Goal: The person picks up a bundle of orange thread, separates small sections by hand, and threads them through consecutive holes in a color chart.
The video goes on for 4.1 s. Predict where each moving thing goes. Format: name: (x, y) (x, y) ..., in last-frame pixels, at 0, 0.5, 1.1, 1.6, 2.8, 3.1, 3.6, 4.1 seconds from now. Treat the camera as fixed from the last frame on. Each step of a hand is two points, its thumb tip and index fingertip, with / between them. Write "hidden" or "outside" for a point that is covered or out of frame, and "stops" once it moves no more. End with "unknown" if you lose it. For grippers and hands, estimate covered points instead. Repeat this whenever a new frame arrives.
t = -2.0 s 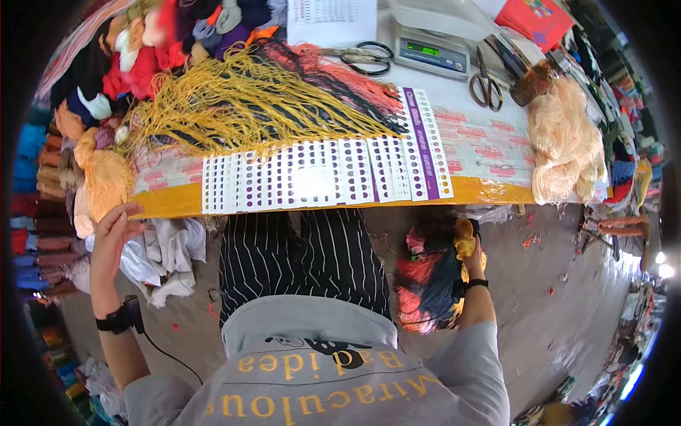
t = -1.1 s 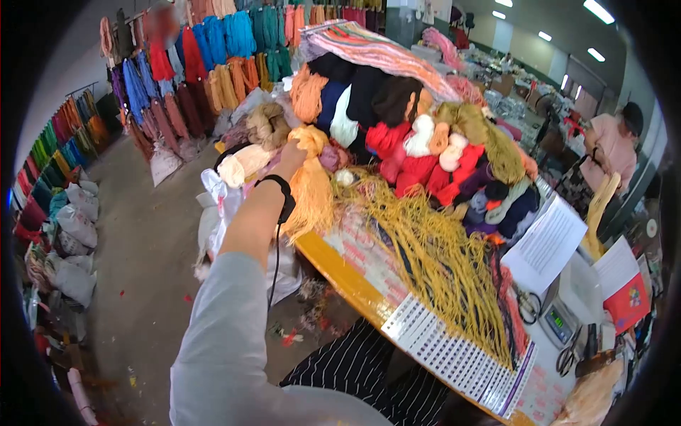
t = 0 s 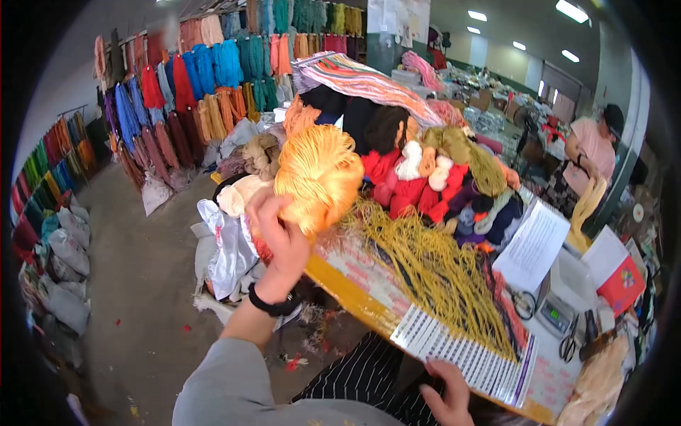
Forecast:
large orange thread bundle: (318, 179) (395, 381) (416, 368) (401, 388) (400, 395) (349, 362) (307, 335) (288, 370)
left hand: (289, 213)/(287, 198) (364, 343)/(373, 321) (388, 367)/(424, 347) (392, 383)/(434, 349) (377, 379)/(381, 368) (332, 312)/(337, 310) (278, 279)/(274, 290) (276, 309)/(331, 295)
right hand: (422, 394)/(433, 364) (419, 363)/(379, 360) (419, 386)/(426, 362) (422, 377)/(439, 347) (418, 409)/(413, 383) (445, 386)/(443, 374) (439, 392)/(436, 384) (440, 395)/(436, 387)

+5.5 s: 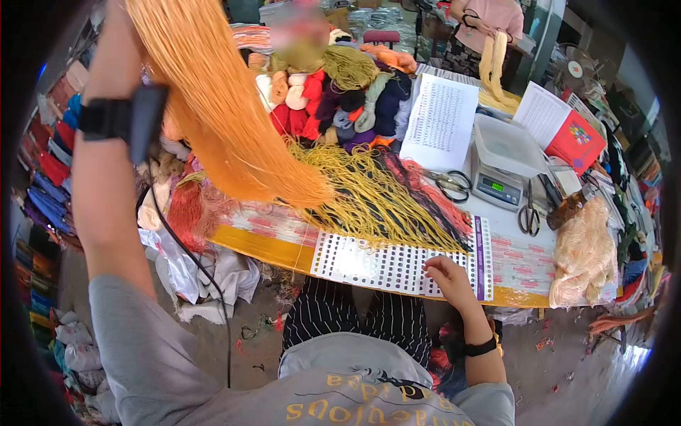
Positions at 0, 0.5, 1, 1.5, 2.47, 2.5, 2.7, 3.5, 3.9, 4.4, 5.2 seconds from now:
large orange thread bundle: (218, 112) (343, 183) (341, 199) (343, 199) (357, 202) (356, 202) (354, 199) stops
right hand: (432, 271)/(430, 267) (450, 229)/(445, 222) (430, 230)/(426, 235) (450, 233)/(438, 244) (434, 240)/(435, 235) (435, 240)/(435, 235) (443, 240)/(440, 239) (456, 240)/(450, 249) (448, 244)/(438, 251) (462, 234)/(453, 233) (459, 239)/(449, 245)

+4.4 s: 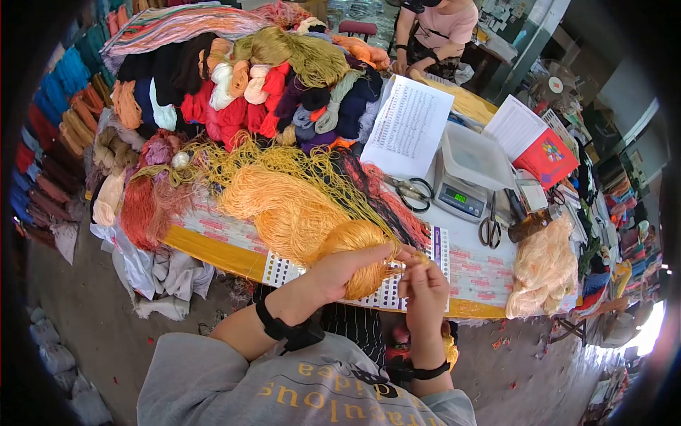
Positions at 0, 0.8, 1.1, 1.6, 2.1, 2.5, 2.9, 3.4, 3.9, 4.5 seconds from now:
left hand: (388, 244)/(408, 253) (380, 237)/(397, 243) (380, 239)/(399, 245) (380, 238)/(397, 246) (381, 238)/(398, 246) (378, 236)/(396, 244) (377, 234)/(395, 242) (373, 232)/(390, 238) (373, 232)/(390, 236) (375, 233)/(394, 232)
right hand: (422, 263)/(412, 262) (418, 271)/(407, 275) (418, 273)/(406, 275) (420, 274)/(408, 279) (422, 275)/(410, 281) (426, 275)/(414, 284) (427, 275)/(412, 287) (426, 274)/(410, 285) (425, 274)/(407, 283) (415, 277)/(401, 286)

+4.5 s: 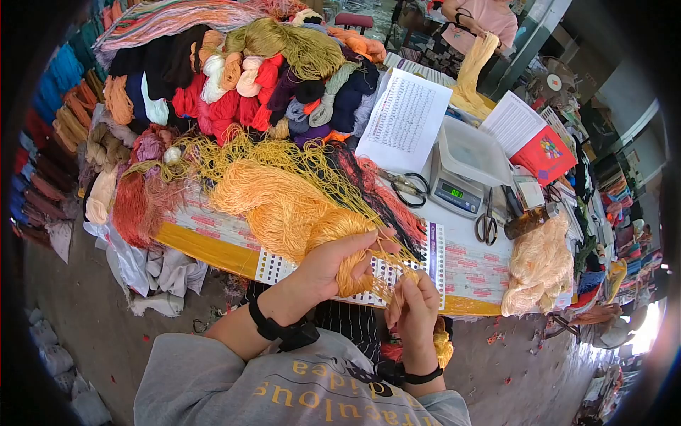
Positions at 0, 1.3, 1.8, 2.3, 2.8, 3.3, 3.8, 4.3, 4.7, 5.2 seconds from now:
large orange thread bundle: (294, 215) (296, 219) (295, 217) (280, 209) (280, 209) (288, 209) (294, 222) (299, 229) (293, 228) (260, 200)
thin section of orange thread: hidden hidden hidden (458, 247) (463, 252) (439, 257) (399, 262) (446, 245) (443, 248) (482, 280)
left hand: (370, 232)/(390, 232) (374, 239)/(396, 248) (374, 240)/(387, 250) (227, 137)/(230, 147) (223, 138)/(227, 147) (325, 202)/(339, 201) (405, 252)/(404, 254) (315, 225)/(301, 239) (264, 203)/(261, 212) (170, 116)/(176, 113)
right hand: (411, 277)/(397, 287) (404, 272)/(396, 266) (391, 285)/(388, 286) (547, 255)/(541, 256) (542, 253)/(538, 251) (509, 243)/(501, 246) (444, 242)/(430, 251) (521, 238)/(521, 239) (532, 244)/(532, 243) (577, 274)/(575, 272)

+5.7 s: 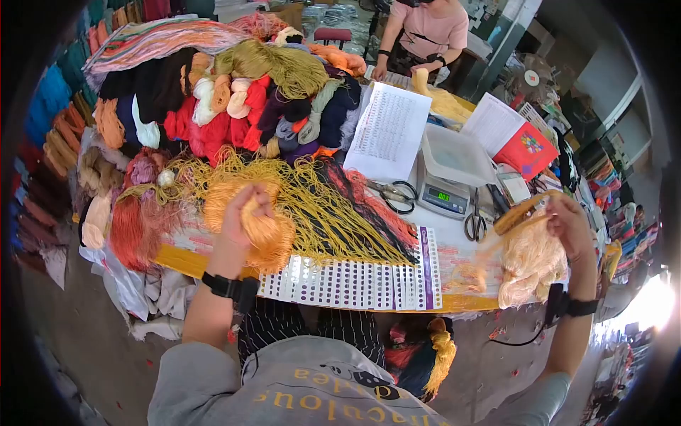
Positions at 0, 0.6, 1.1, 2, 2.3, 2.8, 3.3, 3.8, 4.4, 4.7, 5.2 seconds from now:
large orange thread bundle: (253, 220) (243, 222) (250, 225) (218, 229) (155, 185) (166, 236) (177, 241) (177, 237) stops
thin section of orange thread: (500, 234) (439, 223) (484, 166) (380, 192) (474, 257) (357, 303) (329, 288) (322, 285) (329, 285) (329, 285) (323, 281)
left hand: (247, 185)/(256, 188) (243, 203)/(253, 202) (245, 208)/(247, 209) (201, 181)/(221, 172) (49, 111)/(70, 85) (221, 231)/(231, 234) (261, 257)/(264, 262) (260, 255)/(262, 260) (263, 256)/(262, 263) (262, 256)/(261, 263) (247, 247)/(247, 257)
right hand: (553, 201)/(548, 210) (484, 181)/(481, 191) (559, 75)/(550, 83) (554, 156)/(549, 165) (578, 209)/(566, 213) (297, 272)/(299, 267) (273, 253)/(274, 254) (270, 255)/(274, 255) stops

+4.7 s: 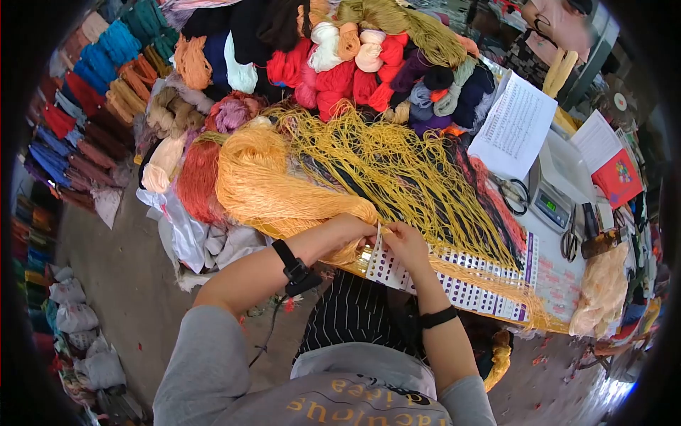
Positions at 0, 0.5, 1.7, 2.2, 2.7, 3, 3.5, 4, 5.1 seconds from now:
large orange thread bundle: (275, 190) (279, 191) (289, 191) (281, 189) (267, 165) (295, 169) (309, 166) (364, 191) (336, 151)
thin section of orange thread: (481, 281) (478, 275) (470, 269) (392, 217) (425, 218) stops
left hand: (377, 231)/(374, 240) (360, 218)/(356, 229) (372, 219)/(367, 228) (295, 171)/(299, 167) (273, 105)/(277, 111) (323, 134)/(340, 139) (384, 150)/(385, 160) (458, 210)/(462, 219) (351, 85)/(375, 87)
right hand: (387, 234)/(387, 230) (386, 235)/(392, 228) (381, 237)/(393, 226) (374, 240)/(391, 225) (375, 241)/(390, 227) (405, 273)/(409, 265) (433, 278)/(434, 276) (487, 284)/(515, 273) (505, 282)/(521, 270)

